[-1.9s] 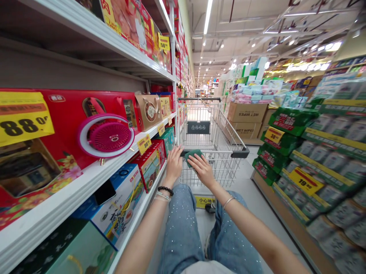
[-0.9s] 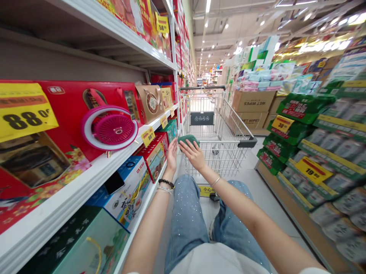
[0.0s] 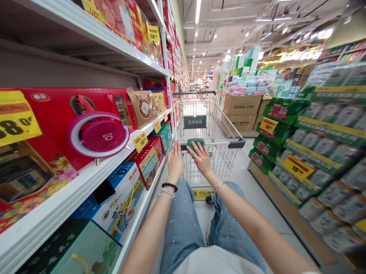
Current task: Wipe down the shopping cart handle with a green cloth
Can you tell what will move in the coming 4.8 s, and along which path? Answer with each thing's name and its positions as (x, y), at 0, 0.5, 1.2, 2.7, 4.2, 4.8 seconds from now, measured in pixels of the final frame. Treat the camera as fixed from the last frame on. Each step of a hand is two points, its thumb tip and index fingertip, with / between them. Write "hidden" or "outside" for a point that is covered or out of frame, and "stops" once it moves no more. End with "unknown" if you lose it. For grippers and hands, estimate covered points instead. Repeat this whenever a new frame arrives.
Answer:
green cloth: (196, 144) (195, 145) (188, 148) (205, 153) (215, 149) (213, 152)
left hand: (178, 159)/(179, 141) (178, 153)/(177, 137) (176, 150)/(179, 138) (193, 158)/(193, 147) (203, 159)/(204, 146) (199, 159)/(200, 147)
right hand: (196, 154)/(187, 147) (195, 155)/(187, 149) (188, 155)/(181, 149) (207, 160)/(198, 154) (217, 158)/(209, 149) (215, 160)/(206, 152)

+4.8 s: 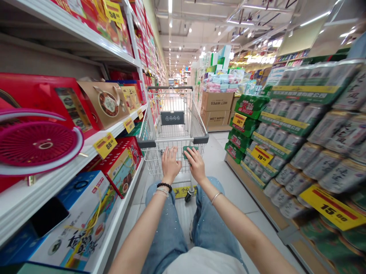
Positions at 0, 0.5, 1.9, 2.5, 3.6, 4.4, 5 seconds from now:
green cloth: (189, 151) (179, 147) (200, 141) (201, 148) (196, 154) (191, 152) (188, 157)
left hand: (176, 160)/(176, 147) (165, 161)/(166, 148) (181, 168)/(183, 155) (183, 166)/(184, 156) (183, 169)/(184, 156) (181, 171)/(182, 157) (168, 172)/(169, 158)
right hand: (192, 159)/(183, 151) (180, 159)/(171, 153) (202, 154)/(192, 144) (204, 158)/(195, 150) (198, 161)/(190, 155) (193, 161)/(185, 154) (188, 164)/(181, 158)

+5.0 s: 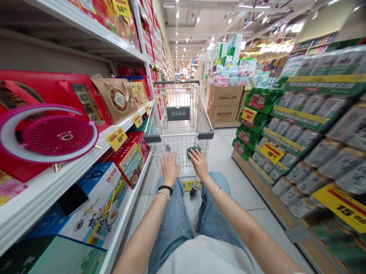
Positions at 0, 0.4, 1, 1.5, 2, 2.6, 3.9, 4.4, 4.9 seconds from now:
metal wire shopping cart: (178, 129) (179, 129) (180, 128) (181, 128) (182, 129) (182, 127) (188, 126) stops

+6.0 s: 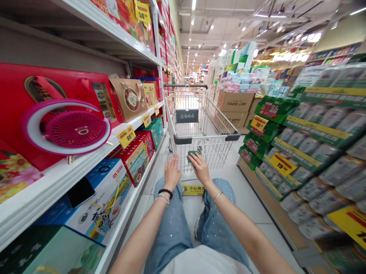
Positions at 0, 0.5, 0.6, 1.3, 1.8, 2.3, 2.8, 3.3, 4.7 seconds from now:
green cloth: (194, 156) (189, 154) (188, 150) (191, 157) (198, 153) (209, 148) (213, 147) (202, 141) (232, 138)
left hand: (176, 171)/(178, 155) (176, 171)/(180, 155) (177, 171)/(180, 155) (178, 169)/(183, 156) (187, 168)/(189, 155) (195, 167)/(198, 155) (192, 148)/(195, 139) (182, 139)/(186, 136) (215, 132)/(210, 134)
right hand: (196, 163)/(187, 156) (192, 162)/(182, 155) (191, 160)/(181, 153) (195, 163)/(185, 158) (202, 161)/(193, 154) (214, 159)/(204, 150) (219, 157)/(210, 145) (204, 154)/(199, 137) (236, 152)/(231, 135)

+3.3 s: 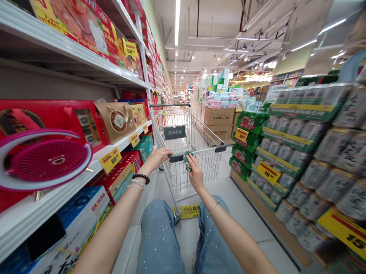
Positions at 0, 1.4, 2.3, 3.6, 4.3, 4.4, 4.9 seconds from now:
green cloth: (189, 159) (217, 153) (243, 153) (243, 154) (246, 182) (244, 186) (233, 190)
left hand: (170, 158)/(173, 155) (201, 149)/(197, 150) (221, 152)/(220, 153) (231, 153)/(230, 154) (239, 191)/(238, 179) (241, 197)/(240, 183) (234, 195)/(232, 186)
right hand: (193, 171)/(186, 156) (223, 166)/(216, 151) (245, 165)/(239, 149) (246, 170)/(236, 155) (250, 181)/(244, 175) (250, 183)/(242, 177) (243, 188)/(231, 181)

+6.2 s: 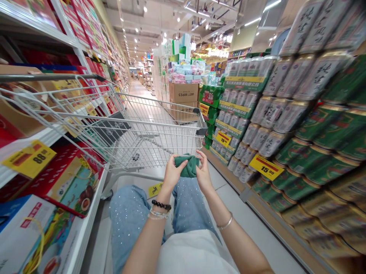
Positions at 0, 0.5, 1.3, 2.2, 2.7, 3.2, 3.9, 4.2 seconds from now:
green cloth: (187, 165) (182, 166) (184, 172) (203, 124) (193, 126) (165, 123) (214, 122) (214, 127)
left hand: (188, 160)/(181, 158) (183, 162)/(176, 155) (186, 164)/(181, 158) (173, 126)/(172, 118) (157, 128)/(159, 122) (153, 124)/(155, 125) (163, 124)/(164, 124) (171, 128)/(171, 123)
right hand: (193, 162)/(196, 152) (187, 167)/(189, 166) (183, 171)/(180, 167) (207, 134)/(205, 121) (196, 134)/(189, 124) (171, 133)/(161, 122) (213, 132)/(216, 117) (213, 133)/(216, 121)

